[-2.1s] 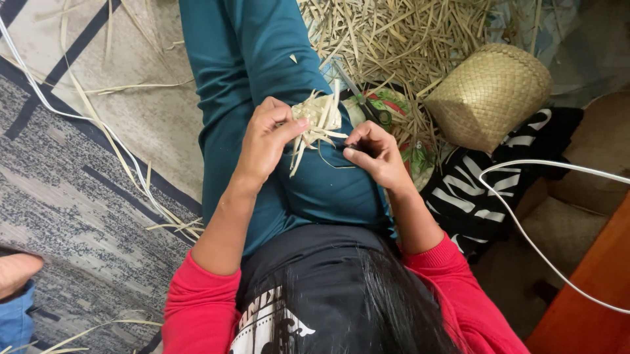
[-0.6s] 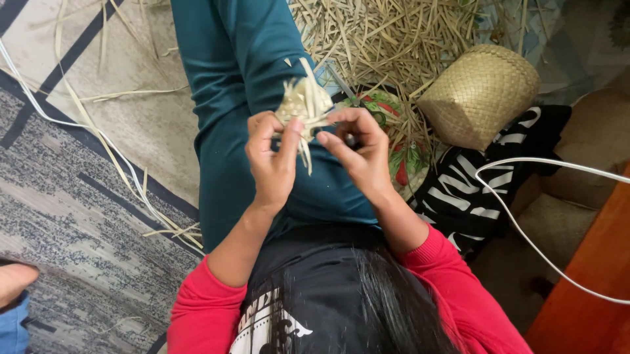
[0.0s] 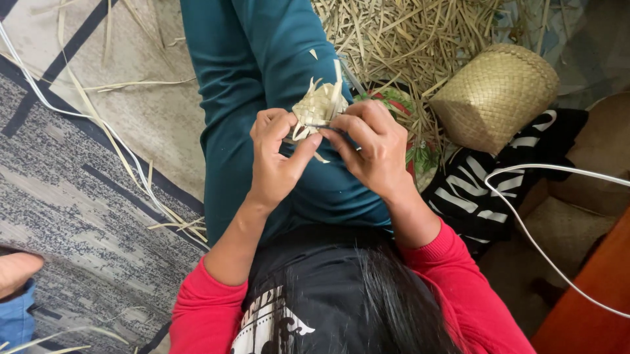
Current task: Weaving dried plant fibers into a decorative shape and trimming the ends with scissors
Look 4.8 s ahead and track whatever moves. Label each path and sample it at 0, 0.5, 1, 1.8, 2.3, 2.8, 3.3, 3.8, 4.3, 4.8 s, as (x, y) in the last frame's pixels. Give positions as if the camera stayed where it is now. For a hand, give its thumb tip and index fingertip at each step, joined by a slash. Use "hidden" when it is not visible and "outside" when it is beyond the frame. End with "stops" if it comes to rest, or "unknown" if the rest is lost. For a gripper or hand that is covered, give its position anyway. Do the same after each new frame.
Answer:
small woven straw piece with loose ends: (318, 106) (308, 101) (302, 100) (302, 98) (302, 99) (307, 99) (314, 99) (313, 99) (333, 100) (371, 163)
thin metal tool with black handle: (328, 128) (315, 114) (312, 113) (311, 113) (326, 130) (332, 134) (336, 126) (318, 125) (343, 138) (399, 217)
left hand: (320, 133)/(298, 139) (303, 125)/(294, 130) (287, 119)/(287, 121) (296, 119)/(289, 121) (289, 112)/(279, 117) (293, 110)/(288, 115) (310, 116)/(293, 121) (303, 98)/(292, 112) (322, 125)/(311, 109) (352, 187)/(344, 186)
right hand: (324, 128)/(332, 125) (317, 115)/(323, 118) (310, 115)/(320, 118) (310, 116)/(319, 117) (317, 134)/(324, 129) (326, 135)/(334, 134) (318, 133)/(324, 127) (314, 130)/(321, 128) (334, 138)/(337, 134) (372, 214)/(374, 212)

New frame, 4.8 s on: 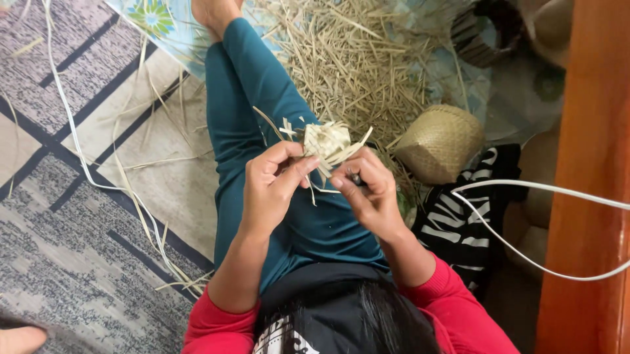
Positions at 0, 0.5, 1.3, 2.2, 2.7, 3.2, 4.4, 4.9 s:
small woven straw piece with loose ends: (326, 142) (337, 186) (290, 148) (293, 136) (292, 136) (292, 138) (286, 150) (288, 152)
thin metal tool with black handle: (351, 177) (348, 217) (311, 172) (316, 151) (316, 150) (311, 155) (292, 151) (294, 154)
left hand: (317, 161)/(312, 163) (326, 212)/(331, 206) (280, 153)/(281, 146) (287, 150)/(285, 141) (285, 150)/(283, 145) (282, 149)/(283, 147) (281, 156)/(283, 150) (286, 162)/(285, 155)
right hand: (333, 176)/(334, 177) (332, 212)/(334, 211) (292, 168)/(299, 174) (295, 155)/(299, 157) (293, 154)/(298, 155) (293, 156)/(299, 159) (313, 158)/(295, 150) (317, 161)/(298, 155)

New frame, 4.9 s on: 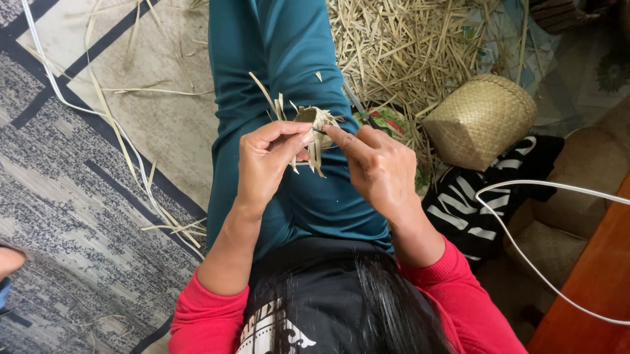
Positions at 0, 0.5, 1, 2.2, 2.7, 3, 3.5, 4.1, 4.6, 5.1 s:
small woven straw piece with loose ends: (315, 126) (316, 124) (316, 129) (311, 138) (308, 143) (292, 139) (289, 132) (294, 117) (299, 113) (302, 109)
thin metal tool with black handle: (323, 131) (326, 130) (322, 137) (304, 168) (323, 168) (311, 159) (308, 149) (303, 139) stops
left hand: (310, 137)/(310, 127) (307, 131)/(311, 125) (308, 140)/(307, 128) (295, 151)/(295, 142) (295, 157)/(296, 149) (273, 145)/(273, 140) (277, 144)/(275, 138) (283, 129)/(282, 125) (287, 118)/(283, 120) (295, 120)/(288, 117)
right hand: (350, 145)/(328, 133) (355, 139)/(329, 127) (353, 149)/(324, 135) (307, 169)/(310, 163) (304, 172)/(306, 167) (294, 165)/(300, 167) (286, 157)/(295, 153) (295, 144)/(305, 143) (296, 141)/(307, 146) (301, 145)/(313, 141)

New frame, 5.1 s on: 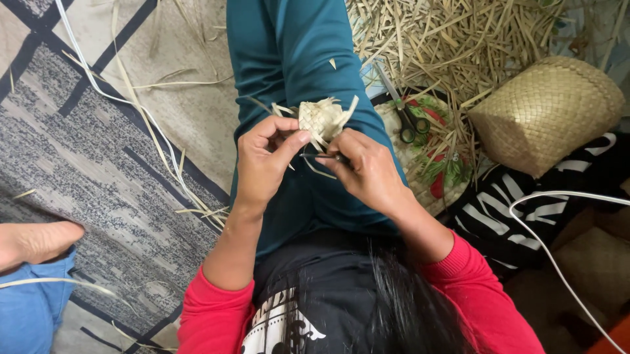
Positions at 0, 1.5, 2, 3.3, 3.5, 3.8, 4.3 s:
small woven straw piece with loose ends: (319, 120) (328, 125) (326, 123) (345, 148) (349, 153) (348, 129) (342, 126)
thin metal tool with black handle: (323, 155) (348, 151) (347, 148) hidden hidden (368, 167) (374, 148)
left hand: (311, 133)/(304, 128) (324, 131)/(318, 138) (310, 114)/(311, 131) (342, 177)/(336, 174) (342, 169)/(343, 163) (348, 123)/(344, 113) (336, 132)/(331, 132)
right hand: (317, 159)/(330, 156) (332, 153)/(336, 153) (325, 152)/(335, 149) (336, 172)/(344, 177) (332, 179)/(337, 181) (341, 166)/(350, 169) (350, 155)/(360, 160)

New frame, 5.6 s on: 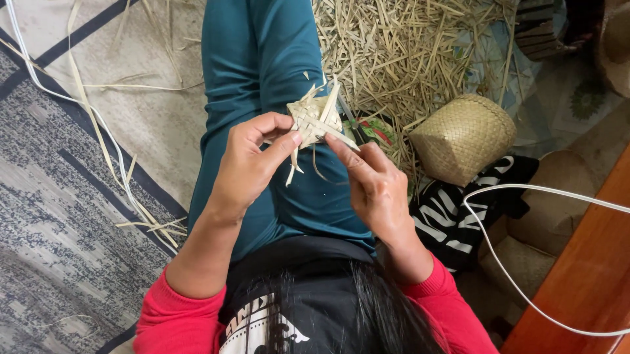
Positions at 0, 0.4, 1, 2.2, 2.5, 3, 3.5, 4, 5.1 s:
small woven straw piece with loose ends: (314, 119) (311, 118) (313, 128) (312, 133) (311, 134) (309, 132) (315, 130) (311, 134) (304, 134)
thin metal tool with black handle: (352, 150) (350, 151) (348, 155) hidden hidden hidden hidden (334, 149) (329, 151)
left hand: (301, 135)/(305, 133) (307, 141)/(299, 140) (307, 142)/(301, 150) (306, 152)/(303, 147) (302, 147)/(301, 145) (296, 143)/(296, 145) (282, 132)/(303, 126) (301, 138)/(302, 142) (297, 153)/(295, 148)
right hand: (354, 162)/(328, 140) (355, 165)/(326, 144) (344, 162)/(320, 151) (341, 160)/(322, 152) (335, 158)/(323, 154) (345, 156)/(321, 146) (328, 147)/(327, 144) (322, 146)/(320, 140) (316, 150)/(315, 142)

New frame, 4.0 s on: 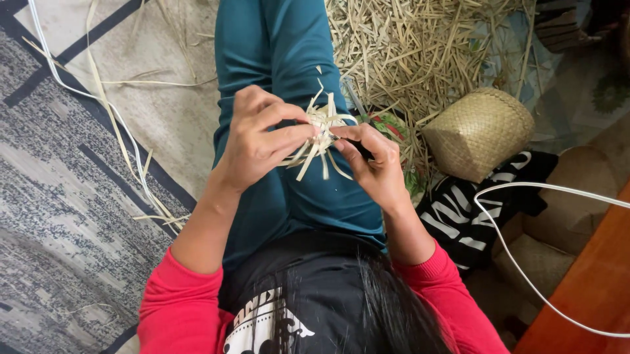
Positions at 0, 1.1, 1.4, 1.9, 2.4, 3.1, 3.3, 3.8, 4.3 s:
left hand: (314, 130)/(315, 134) (309, 145)/(308, 141) (306, 139)/(306, 139) (305, 137)/(308, 137) (308, 132)/(310, 132) (311, 138)/(316, 138) (312, 138)/(314, 136) (315, 151)/(307, 142) (310, 155)/(310, 147)
right hand: (334, 138)/(333, 132) (328, 143)/(327, 135) (333, 146)/(333, 139) (334, 144)/(333, 138) (338, 144)/(335, 140) (338, 148)/(337, 144) (341, 148)/(340, 144) (337, 153)/(334, 148) (340, 154)/(336, 148)

